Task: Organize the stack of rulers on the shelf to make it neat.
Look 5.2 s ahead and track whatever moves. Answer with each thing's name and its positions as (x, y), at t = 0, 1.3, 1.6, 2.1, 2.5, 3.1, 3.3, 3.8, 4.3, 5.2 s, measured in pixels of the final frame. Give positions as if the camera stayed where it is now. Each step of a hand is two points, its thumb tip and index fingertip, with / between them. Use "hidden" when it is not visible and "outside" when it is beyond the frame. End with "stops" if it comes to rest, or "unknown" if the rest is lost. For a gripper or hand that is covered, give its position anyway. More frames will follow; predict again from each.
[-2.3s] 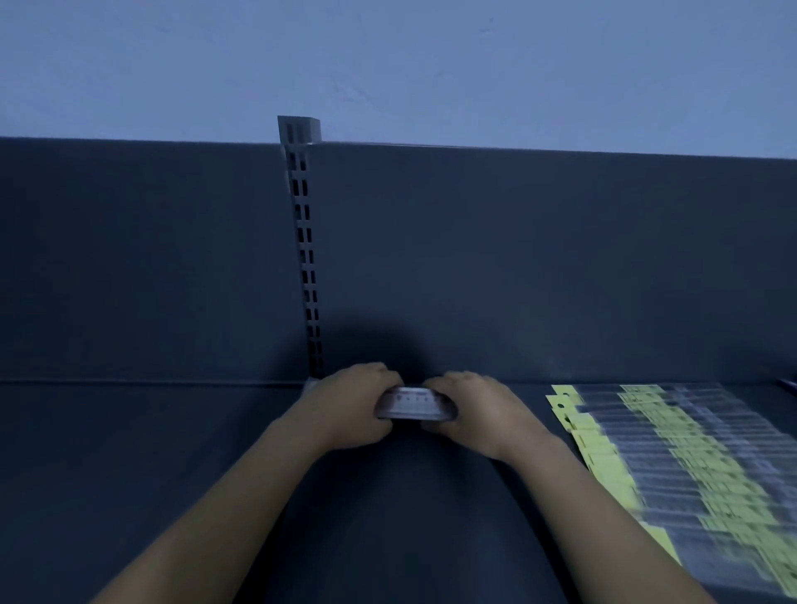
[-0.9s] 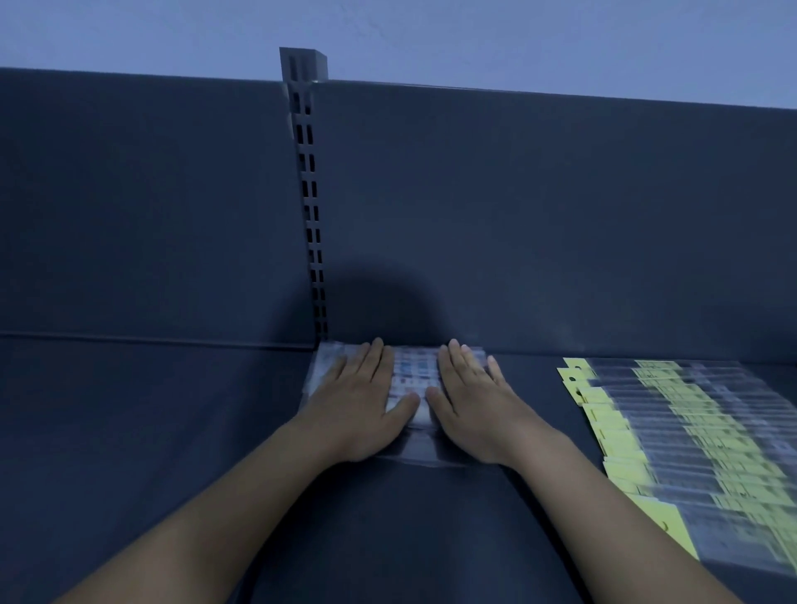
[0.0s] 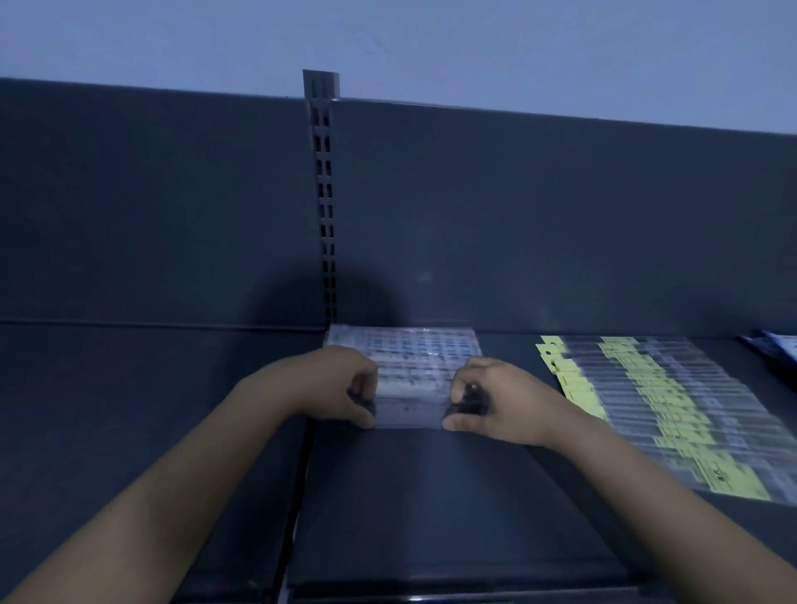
stack of clear-sleeved rulers with red and blue print: (406, 376) (400, 381) (400, 374) (412, 375) (408, 385) (406, 397) (406, 399) (408, 403) (411, 413) (415, 416)
left hand: (376, 424)/(372, 398) (343, 425)/(347, 393) (383, 388)/(374, 341) (407, 367)/(389, 325) (408, 369)/(383, 327) (412, 374)/(386, 331) (411, 374)/(384, 331) (403, 415)/(383, 359) (411, 458)/(384, 373) (338, 351)/(347, 358)
right hand: (441, 422)/(456, 404) (438, 422)/(438, 393) (429, 409)/(429, 361) (435, 362)/(445, 324) (428, 367)/(443, 332) (419, 372)/(440, 335) (424, 375)/(442, 332) (434, 408)/(448, 359) (435, 442)/(458, 366) (514, 356)/(481, 382)

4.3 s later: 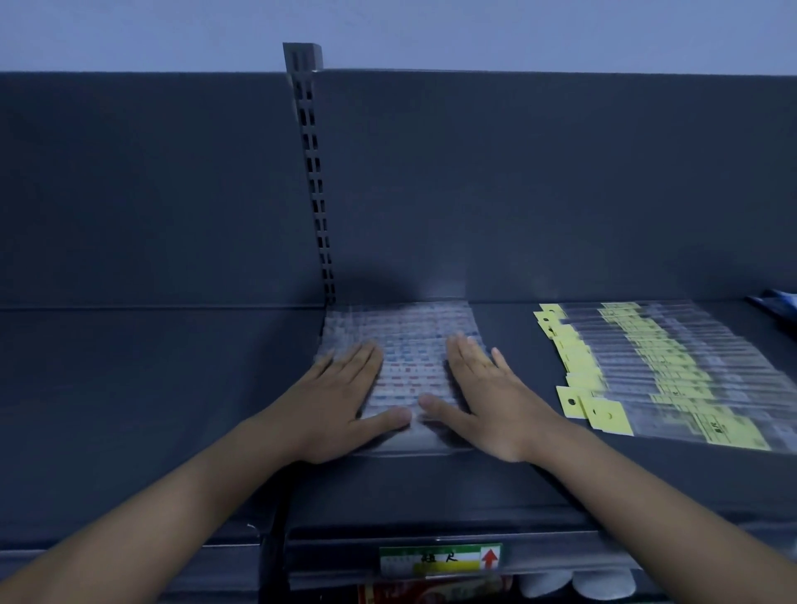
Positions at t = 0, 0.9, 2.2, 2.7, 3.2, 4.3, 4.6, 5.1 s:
stack of clear-sleeved rulers with red and blue print: (405, 376) (409, 378) (411, 376) (413, 379) (411, 382) (407, 380) (403, 379) (375, 377)
left hand: (404, 416)/(379, 340) (331, 318)/(343, 328) (391, 412)/(389, 352) (379, 309)/(368, 324) (333, 264)/(339, 280) (398, 417)/(377, 343) (398, 414)/(378, 343) (586, 406)/(560, 334)
right hand: (426, 399)/(451, 331) (506, 318)/(472, 344) (526, 308)/(494, 315) (492, 296)/(462, 309) (485, 282)/(462, 293) (437, 400)/(455, 338) (437, 392)/(453, 340) (599, 446)/(582, 343)

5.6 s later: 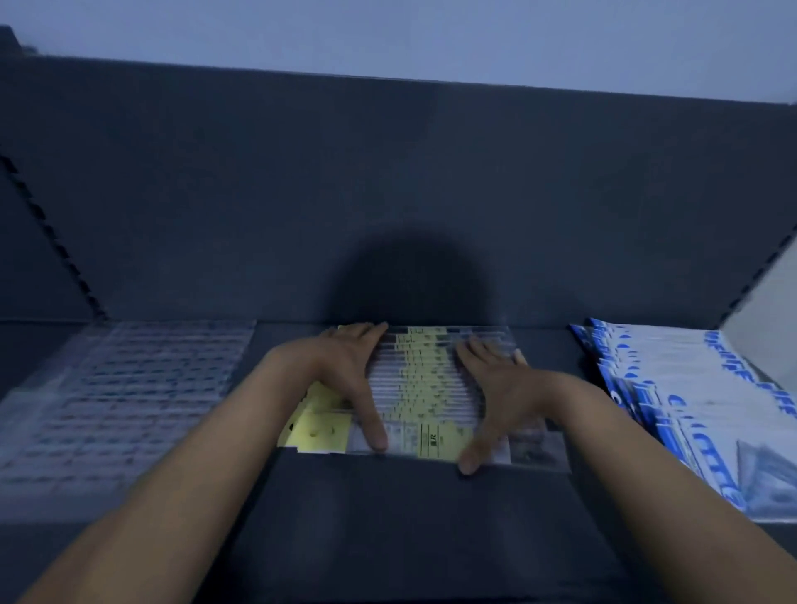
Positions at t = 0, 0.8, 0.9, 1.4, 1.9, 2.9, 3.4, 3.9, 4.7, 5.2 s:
stack of clear rulers with yellow labels: (426, 392) (421, 391) (418, 389) (415, 349) (421, 341) (419, 336) (418, 332) (418, 336) (415, 340) (418, 351)
left hand: (381, 446)/(385, 323) (388, 420)/(361, 377) (380, 418)/(363, 381) (355, 366)/(354, 344) (365, 365)/(371, 328) (371, 357)/(366, 317) (375, 358)/(364, 316) (376, 366)/(366, 328) (390, 350)/(362, 331) (392, 350)/(384, 312)
right hand: (460, 477)/(452, 340) (446, 416)/(457, 368) (452, 415)/(457, 372) (481, 375)/(477, 348) (467, 356)/(468, 317) (471, 353)/(465, 318) (472, 347)/(469, 303) (481, 334)/(462, 308) (464, 355)/(460, 328) (453, 338)/(451, 316)

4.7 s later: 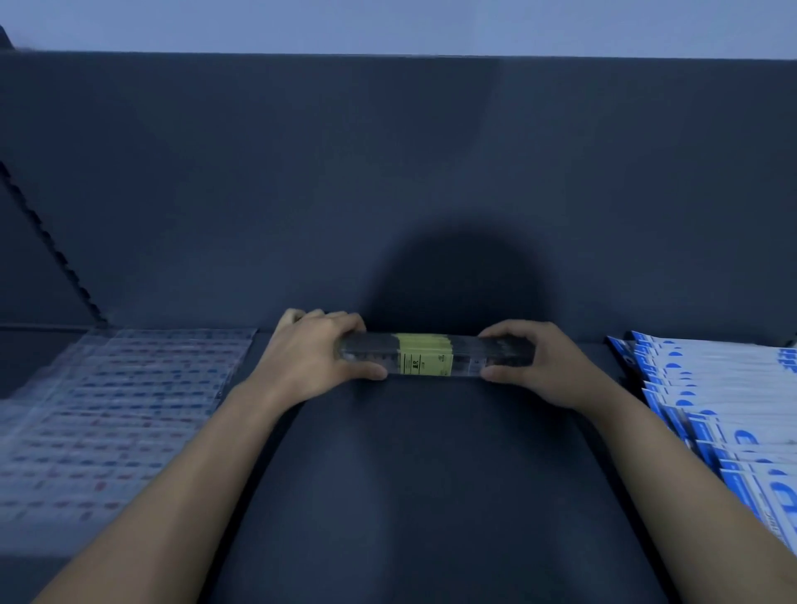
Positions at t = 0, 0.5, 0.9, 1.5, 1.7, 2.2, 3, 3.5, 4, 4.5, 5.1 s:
stack of clear rulers with yellow labels: (423, 355) (427, 367) (428, 377) (427, 404) (427, 412) (426, 420) (424, 426) (423, 433) stops
left hand: (393, 367)/(364, 344) (397, 367)/(391, 323) (407, 372)/(396, 328) (402, 423)/(383, 362) (399, 436)/(378, 370) (409, 397)/(378, 337) (405, 408)/(377, 343) (399, 422)/(387, 357) (413, 416)/(392, 354) (410, 401)/(388, 346) (402, 408)/(399, 351)
right hand: (479, 374)/(476, 342) (466, 354)/(466, 328) (456, 363)/(458, 328) (451, 413)/(461, 357) (451, 424)/(460, 363) (452, 403)/(472, 345) (452, 421)/(475, 356) (461, 392)/(488, 347) (461, 379)/(482, 358) (467, 364)/(479, 341) (473, 369)/(476, 360)

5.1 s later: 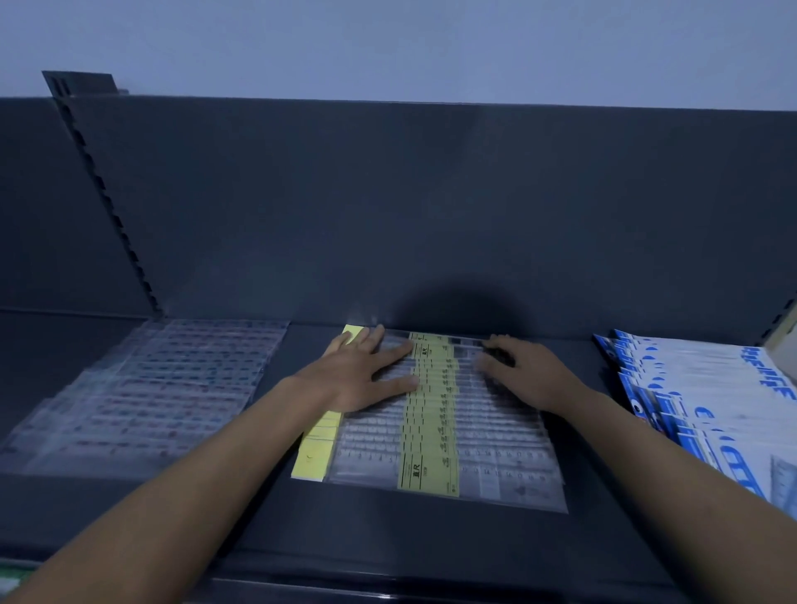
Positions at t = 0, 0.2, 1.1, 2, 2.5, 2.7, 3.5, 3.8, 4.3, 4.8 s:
left hand: (416, 382)/(412, 340) (413, 379)/(414, 344) (403, 350)/(393, 347) (405, 354)/(399, 358) (423, 382)/(400, 344) (426, 383)/(402, 344) (390, 358)/(380, 348) (388, 359)/(380, 356) (387, 348)/(389, 344) (388, 353)/(385, 346)
right hand: (476, 356)/(479, 350) (479, 346)/(482, 352) (469, 350)/(474, 362) (466, 349)/(467, 348) (453, 378)/(461, 348) (465, 361)/(478, 344) (470, 361)/(477, 364) (471, 357)/(476, 360) (475, 346)/(471, 348) (479, 349)/(470, 341)

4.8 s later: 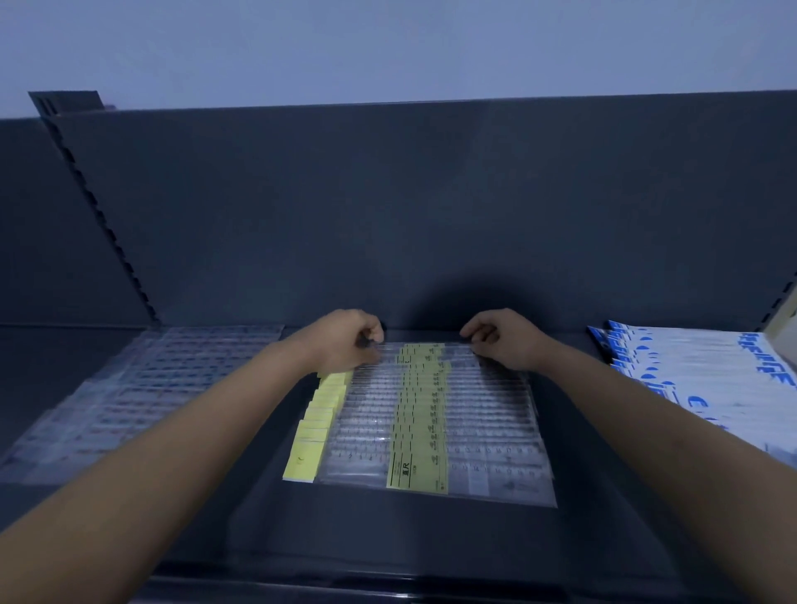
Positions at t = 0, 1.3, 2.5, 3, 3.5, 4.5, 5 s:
stack of clear rulers with yellow labels: (421, 417) (420, 415) (420, 416) (420, 416) (418, 420) (426, 395) (431, 399)
left hand: (380, 353)/(377, 346) (374, 349)/(363, 354) (391, 379)/(368, 338) (392, 380)/(387, 344) (384, 383)/(385, 351) (408, 364)/(393, 329) (409, 369)/(393, 325)
right hand: (472, 345)/(462, 337) (476, 375)/(479, 353) (480, 366)/(488, 344) (469, 359)/(469, 351) (451, 375)/(471, 348) (443, 375)/(464, 329) (452, 374)/(466, 325)

